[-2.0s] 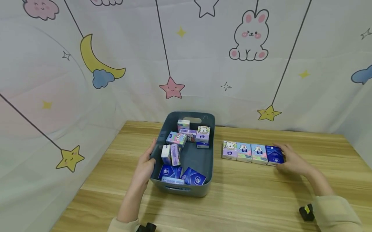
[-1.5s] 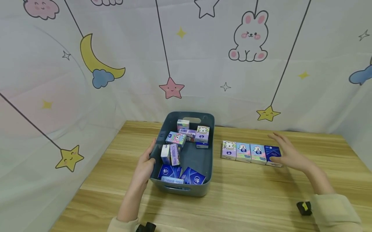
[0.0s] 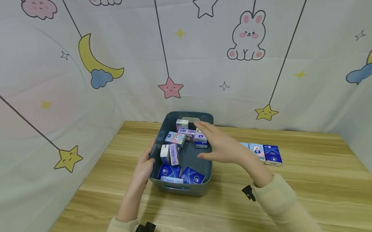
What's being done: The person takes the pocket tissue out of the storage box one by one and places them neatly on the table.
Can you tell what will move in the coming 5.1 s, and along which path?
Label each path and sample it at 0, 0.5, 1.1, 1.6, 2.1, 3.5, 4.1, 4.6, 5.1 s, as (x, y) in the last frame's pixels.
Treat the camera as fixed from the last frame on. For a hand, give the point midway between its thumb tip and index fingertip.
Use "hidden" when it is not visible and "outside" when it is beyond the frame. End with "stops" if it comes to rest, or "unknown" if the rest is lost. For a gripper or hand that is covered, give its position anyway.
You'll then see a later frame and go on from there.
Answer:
purple cartoon tissue pack: (174, 154) (174, 154) (173, 156) (172, 157) (175, 158) (189, 144) (226, 136) (254, 137) (276, 146)
right hand: (193, 139) (174, 147) (168, 153) (168, 155) (171, 153) (189, 143) (225, 137) (251, 138) (272, 146)

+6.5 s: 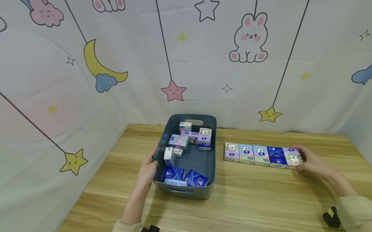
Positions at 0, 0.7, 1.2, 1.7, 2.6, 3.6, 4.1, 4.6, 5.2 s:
dark blue tissue pack: (196, 180) (196, 180) (196, 180) (196, 180) (196, 180) (193, 181) (192, 180) (191, 175) (206, 144)
right hand: (287, 157) (285, 156) (281, 149) (244, 140) (185, 170) (189, 175) (189, 178) (185, 169) (205, 135)

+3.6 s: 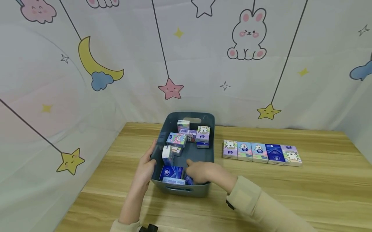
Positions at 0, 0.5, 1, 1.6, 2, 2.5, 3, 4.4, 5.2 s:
dark blue tissue pack: (192, 179) (191, 179) (190, 174) (203, 142) (227, 138) (232, 159) (231, 165) stops
right hand: (187, 174) (187, 177) (183, 168) (203, 133) (227, 129) (229, 150) (229, 156) (221, 166) (217, 159)

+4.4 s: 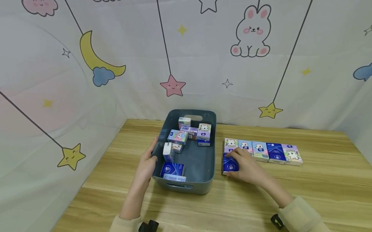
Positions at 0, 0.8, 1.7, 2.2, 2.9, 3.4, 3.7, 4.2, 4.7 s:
light blue cartoon tissue pack: (174, 178) (174, 178) (174, 178) (174, 178) (176, 178) (176, 178) (179, 178) (182, 168) (191, 156)
right hand: (222, 164) (218, 157) (184, 171) (172, 174) (171, 177) (171, 175) (174, 174) (178, 164) (191, 154)

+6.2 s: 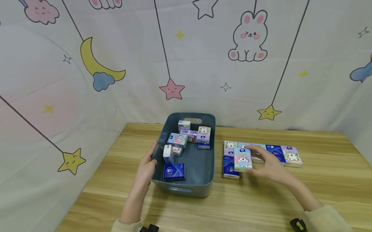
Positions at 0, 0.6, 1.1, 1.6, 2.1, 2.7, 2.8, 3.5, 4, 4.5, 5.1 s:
light blue cartoon tissue pack: (243, 159) (248, 165) (247, 166) (248, 168) stops
right hand: (240, 157) (246, 163) (245, 165) (244, 167) (244, 167) (242, 165) (240, 162) (207, 151) (180, 156) (172, 166) (175, 172)

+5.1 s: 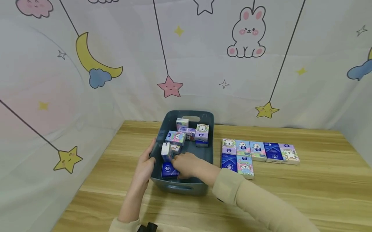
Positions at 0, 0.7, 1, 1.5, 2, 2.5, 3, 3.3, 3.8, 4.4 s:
dark blue tissue pack: (172, 169) (174, 170) (174, 164) (180, 151) (199, 140) (224, 141) (246, 148) (258, 155) (264, 163) (262, 169)
right hand: (173, 170) (174, 167) (175, 162) (181, 152) (199, 143) (222, 145) (244, 152) (255, 158) (261, 165) (258, 174)

